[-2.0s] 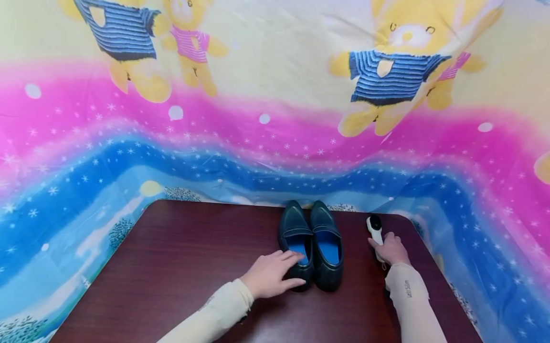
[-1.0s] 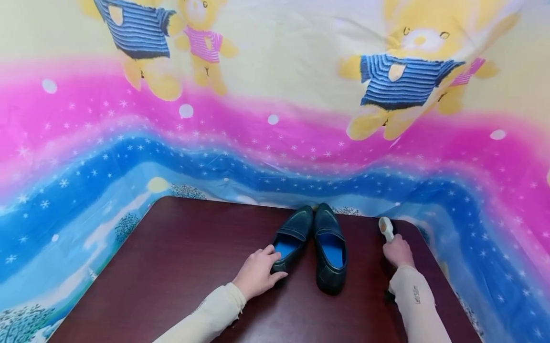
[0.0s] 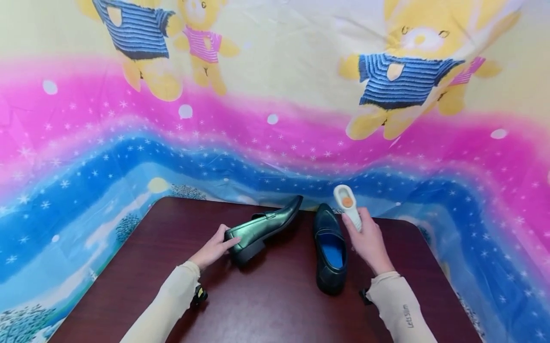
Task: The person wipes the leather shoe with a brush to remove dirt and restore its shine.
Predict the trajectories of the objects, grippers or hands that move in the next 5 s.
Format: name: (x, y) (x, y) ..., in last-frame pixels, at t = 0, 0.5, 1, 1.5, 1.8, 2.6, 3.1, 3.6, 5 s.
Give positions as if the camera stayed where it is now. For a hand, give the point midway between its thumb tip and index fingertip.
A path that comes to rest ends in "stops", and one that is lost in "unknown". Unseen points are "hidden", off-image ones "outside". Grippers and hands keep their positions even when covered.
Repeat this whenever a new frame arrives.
white shoe brush with orange spot: (349, 207) (299, 216) (251, 233) (242, 240) (261, 228) (248, 243) (269, 229) (268, 229) (244, 234)
right hand: (349, 216) (302, 228) (257, 245) (249, 250) (267, 240) (257, 253) (275, 241) (273, 242) (253, 244)

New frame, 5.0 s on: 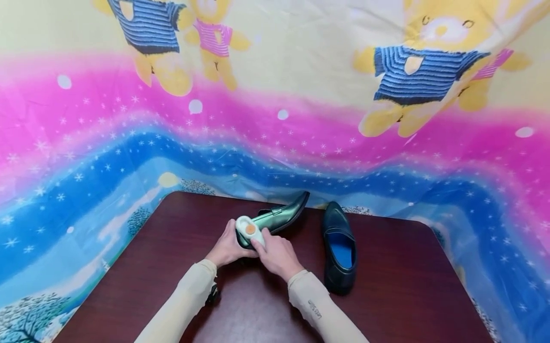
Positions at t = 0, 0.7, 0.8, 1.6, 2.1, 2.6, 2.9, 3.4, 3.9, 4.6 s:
dark green leather loafer: (272, 222) (270, 223) (269, 224) (262, 227) (264, 227) (266, 225) (262, 227) (262, 226) (262, 225) (251, 228)
white shoe brush with orange spot: (252, 232) (272, 219) (271, 218) (277, 225) (285, 220) (258, 227) (270, 223) (276, 220) (284, 216) (272, 225)
left hand: (253, 240) (252, 238) (250, 235) (244, 230) (244, 231) (244, 230) (244, 230) (243, 230) (248, 227) (234, 228)
right hand: (261, 242) (278, 231) (278, 231) (284, 236) (289, 232) (267, 238) (278, 235) (283, 233) (288, 230) (280, 237)

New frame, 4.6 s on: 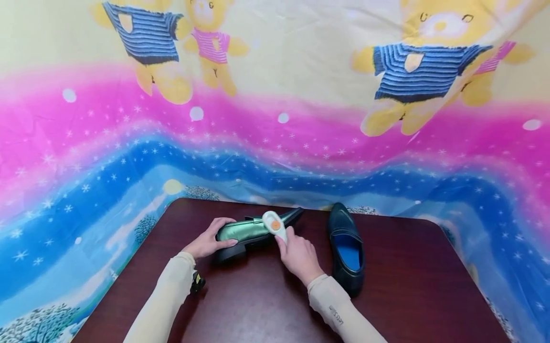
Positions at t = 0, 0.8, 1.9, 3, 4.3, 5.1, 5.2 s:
white shoe brush with orange spot: (277, 228) (271, 232) (278, 239) (281, 229) (292, 220) (283, 231) (280, 231)
left hand: (239, 233) (252, 235) stops
right hand: (285, 240) (280, 243) (286, 251) (287, 239) (298, 231) (289, 242) (289, 242)

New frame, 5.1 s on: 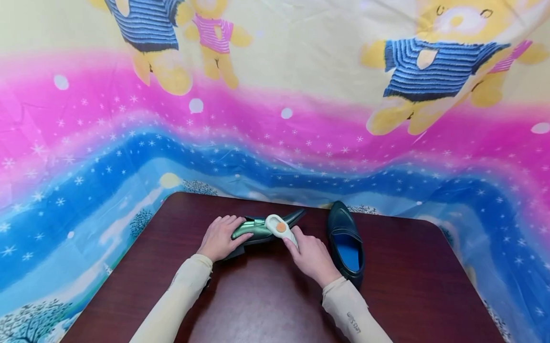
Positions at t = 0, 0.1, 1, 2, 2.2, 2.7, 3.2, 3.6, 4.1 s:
white shoe brush with orange spot: (283, 230) (281, 230) (286, 222) (300, 214) (283, 227) (311, 213) (295, 219) (286, 227) (311, 213)
right hand: (290, 241) (289, 241) (293, 228) (304, 223) (290, 234) (315, 219) (301, 227) (294, 236) (317, 223)

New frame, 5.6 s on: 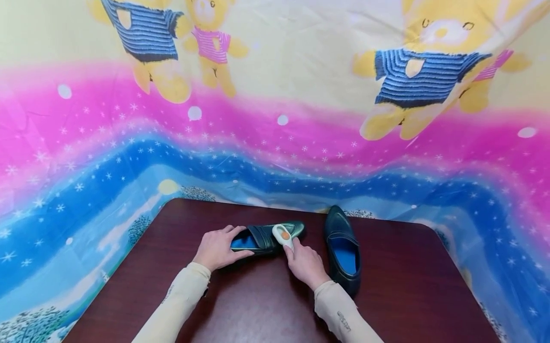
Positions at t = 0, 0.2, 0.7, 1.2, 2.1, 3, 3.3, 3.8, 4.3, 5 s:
white shoe brush with orange spot: (285, 238) (298, 232) (290, 230) (287, 231) (275, 228) (284, 227) (272, 223) (300, 219) (275, 221) (294, 218)
right hand: (291, 248) (302, 242) (296, 239) (294, 236) (280, 237) (290, 230) (277, 226) (304, 221) (282, 223) (298, 220)

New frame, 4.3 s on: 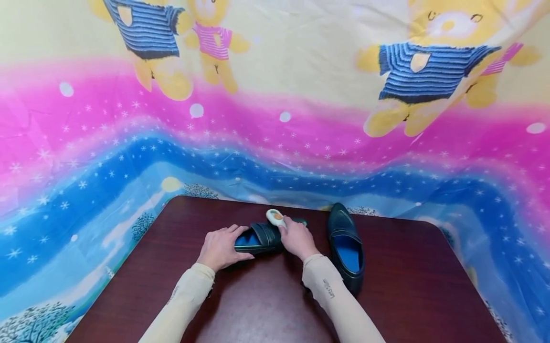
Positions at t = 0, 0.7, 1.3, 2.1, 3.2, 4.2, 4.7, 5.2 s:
dark green leather loafer: (260, 239) (261, 239) (260, 238) (261, 236) (261, 237) (261, 238) (260, 240) (268, 219)
white shoe brush with orange spot: (278, 219) (297, 216) (282, 220) (306, 216) (305, 222) (305, 224) (304, 224) (299, 213)
left hand: (253, 244) (254, 244) (252, 243) (253, 243) (253, 242) (252, 242) (241, 233) (245, 216)
right hand: (284, 221) (300, 218) (289, 222) (308, 221) (310, 227) (309, 229) (308, 229) (304, 220)

